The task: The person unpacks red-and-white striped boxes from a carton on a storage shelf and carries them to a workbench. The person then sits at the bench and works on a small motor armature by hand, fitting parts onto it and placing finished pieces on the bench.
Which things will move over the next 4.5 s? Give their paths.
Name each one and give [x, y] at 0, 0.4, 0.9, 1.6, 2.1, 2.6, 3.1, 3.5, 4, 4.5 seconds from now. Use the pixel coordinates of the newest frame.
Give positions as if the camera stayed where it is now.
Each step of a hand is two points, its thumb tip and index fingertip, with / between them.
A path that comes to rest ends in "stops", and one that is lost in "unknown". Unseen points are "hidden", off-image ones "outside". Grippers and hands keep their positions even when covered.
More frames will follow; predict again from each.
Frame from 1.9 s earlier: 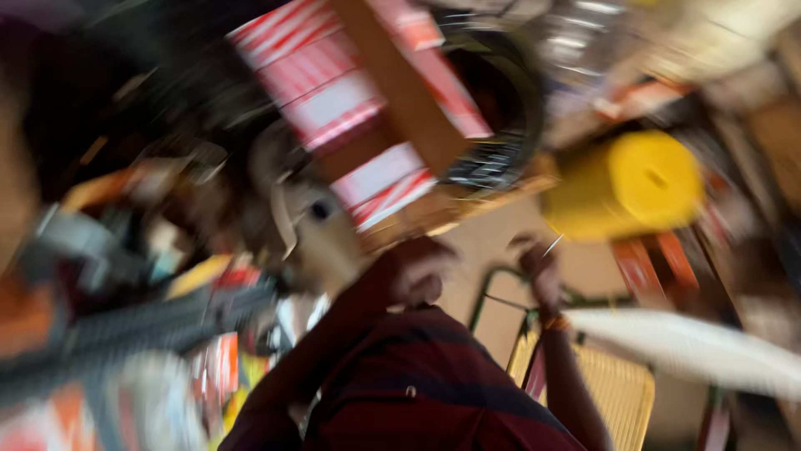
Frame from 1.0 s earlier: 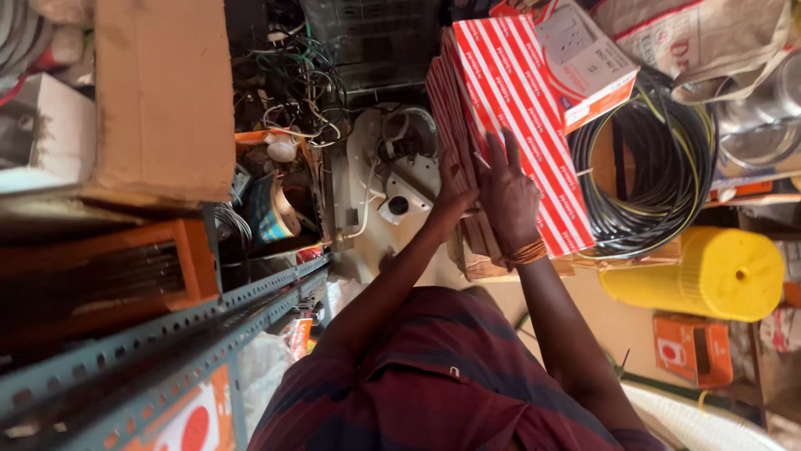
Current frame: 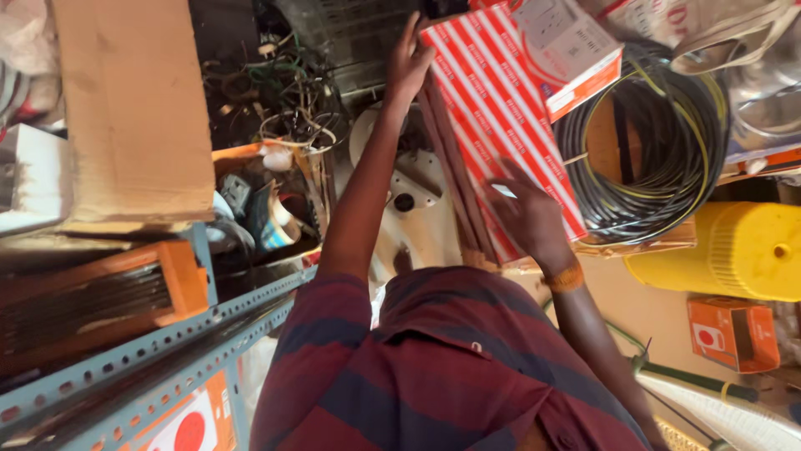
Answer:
red-and-white striped box: [501, 135] [497, 139] [508, 138] outside outside outside outside outside hidden hidden
green-handled screwdriver: [504, 190] [583, 276] [570, 265] [671, 197] [745, 148] [638, 153] [673, 98] outside [645, 138] [598, 206]
left hand: [442, 35]/outside [461, 116]/[419, 87] [501, 169]/[453, 131] [630, 105]/[572, 28] outside outside outside [423, 124]/[414, 114] [459, 183]/[420, 170] [451, 199]/[423, 176]
right hand: [494, 202]/[495, 182] [581, 232]/[568, 213] [571, 222]/[556, 214] [702, 165]/[676, 158] outside/[758, 93] [693, 89]/[677, 88] [733, 6]/[712, 24] outside [640, 86]/[633, 89] [597, 167]/[587, 169]

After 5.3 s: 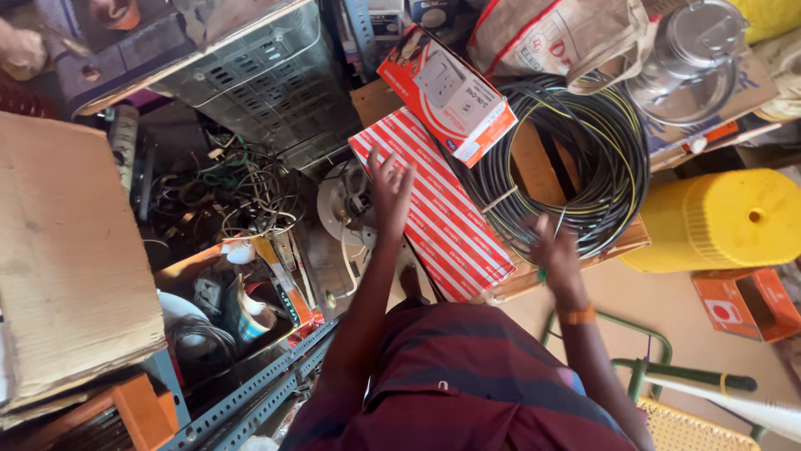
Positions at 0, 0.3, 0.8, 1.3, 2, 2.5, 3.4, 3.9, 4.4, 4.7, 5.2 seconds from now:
large orange-and-white carton: [447, 95] [445, 93] [463, 193] [444, 224] [436, 225] [443, 212] hidden hidden hidden hidden hidden
small orange-and-white box: hidden hidden hidden [445, 204] [452, 213] [629, 302] outside outside outside outside outside
green-handled screwdriver: [547, 259] [546, 277] [544, 308] [573, 263] hidden hidden hidden hidden hidden hidden hidden
left hand: [410, 169]/[378, 148] [453, 113]/[428, 108] [389, 128]/[384, 111] [345, 141]/[363, 134] [318, 155]/[357, 174] [434, 102]/[434, 99] outside outside outside outside outside
right hand: [541, 218]/[526, 224] [483, 111]/[511, 88] [517, 253]/[524, 234] [541, 251]/[539, 248] [467, 225]/[457, 188] [660, 334]/[643, 306] outside outside outside outside outside

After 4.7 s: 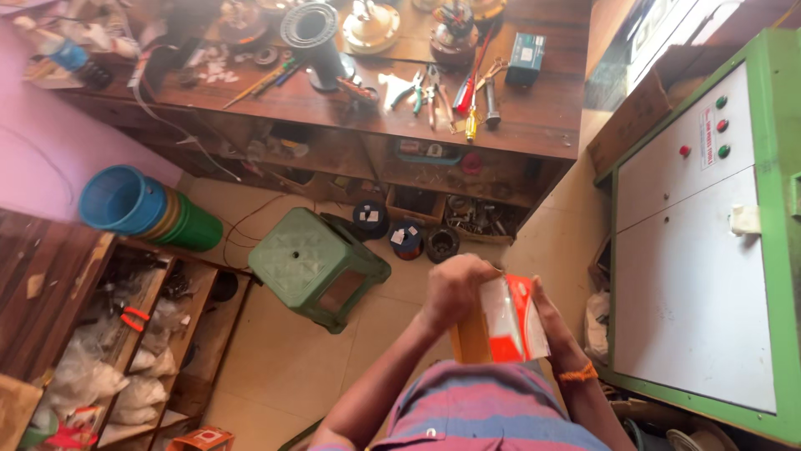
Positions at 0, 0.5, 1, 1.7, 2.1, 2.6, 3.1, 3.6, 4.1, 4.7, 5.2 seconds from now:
small orange-and-white box: [507, 319] [533, 144] [476, 78] [465, 72] [476, 76] [480, 60] [491, 74] [500, 73] [497, 74] [620, 126] [682, 193]
white switch socket in plastic wrap: [498, 307] [521, 124] hidden hidden [457, 83] [462, 68] [471, 82] [479, 83] [474, 88] [503, 61] [539, 19]
green-handled screwdriver: hidden hidden hidden [504, 115] [502, 131] [503, 126] [513, 140] [518, 139] [517, 150] [596, 207] [646, 263]
left hand: [489, 271]/[494, 263] [521, 129]/[515, 127] [453, 110]/[464, 101] [446, 107]/[443, 101] [454, 97]/[450, 88] [465, 89]/[461, 76] [462, 102]/[459, 95] [465, 100]/[465, 121] [463, 106]/[469, 108] [481, 68]/[493, 67] [523, 12]/[526, 23]
right hand: [537, 281]/[503, 287] [562, 128]/[538, 138] [477, 79]/[492, 30] [488, 75]/[484, 100] [502, 84]/[488, 103] [507, 79]/[492, 96] [520, 92]/[506, 111] [527, 94]/[513, 114] [530, 102]/[514, 122] [652, 165]/[631, 164] [709, 237]/[683, 238]

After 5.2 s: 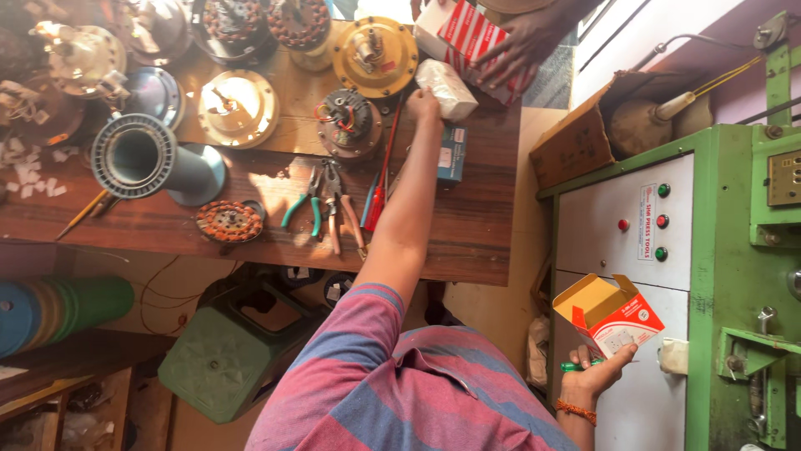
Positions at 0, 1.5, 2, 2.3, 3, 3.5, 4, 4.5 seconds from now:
small orange-and-white box: [611, 317] [457, 233] stops
white switch socket in plastic wrap: [447, 89] [427, 104] stops
green-handled screwdriver: [576, 366] [421, 308] [399, 288] [403, 283] [313, 216] [311, 223] [301, 228] [301, 228]
left hand: [427, 66]/[433, 77] outside unknown
right hand: [636, 348]/[612, 332] [438, 301]/[438, 294] [412, 287]/[420, 284] [422, 273]/[425, 268] [320, 200]/[317, 184] [324, 236]/[345, 205] [332, 228]/[338, 218] [354, 243]/[352, 242]

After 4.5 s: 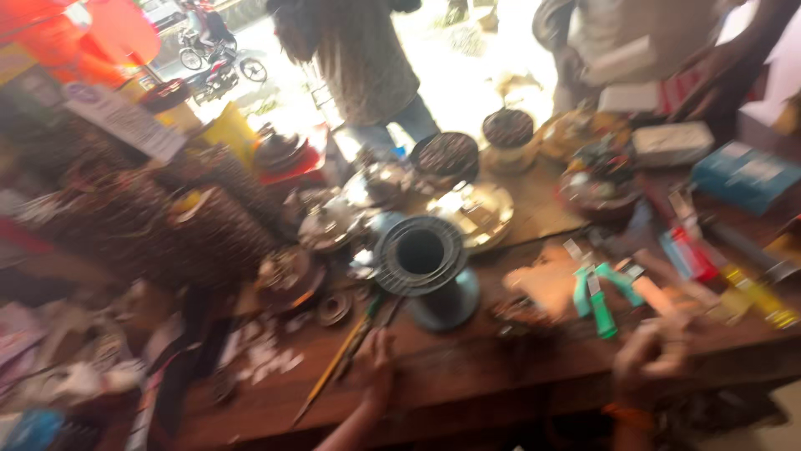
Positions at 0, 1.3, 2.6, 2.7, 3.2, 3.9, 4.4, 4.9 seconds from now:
copper-wound motor armature: [528, 316] [528, 316] [528, 316] [528, 316] [528, 316] [522, 327] [519, 326] [537, 330]
left hand: [386, 336]/[391, 336] [399, 357]/[411, 367] [398, 356]/[406, 361] [398, 356]/[406, 360] [462, 369]/[467, 368] [525, 363]/[525, 353] [530, 348]/[533, 344] [543, 357]/[528, 321]
right hand: [656, 331]/[651, 332] outside [570, 392]/[576, 373] [548, 378]/[559, 364] [539, 371]/[535, 360] [556, 382]/[557, 379] [540, 307]/[545, 306] [576, 318]/[582, 316]

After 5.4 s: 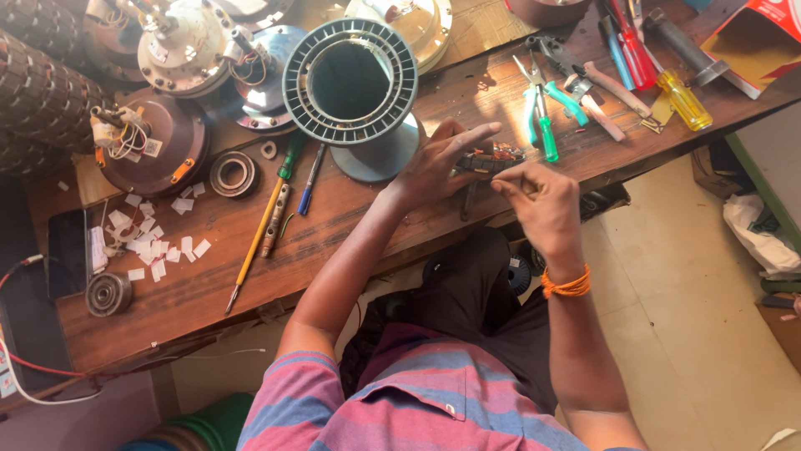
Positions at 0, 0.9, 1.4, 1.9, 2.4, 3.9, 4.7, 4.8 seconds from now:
copper-wound motor armature: [489, 159] [479, 153] [473, 154] [499, 159] [499, 161] [488, 152] stops
left hand: [483, 180]/[496, 121] [479, 183]/[474, 177] [475, 172]/[467, 173] [485, 177]/[496, 127] [484, 179]/[497, 151] [469, 174]/[484, 148] [472, 170]/[479, 145] [472, 167]/[479, 145]
right hand: [497, 182]/[501, 179] [517, 197]/[516, 192] [487, 132]/[487, 127] [529, 150]/[531, 147] [495, 189]/[497, 186] [468, 194]/[467, 190] stops

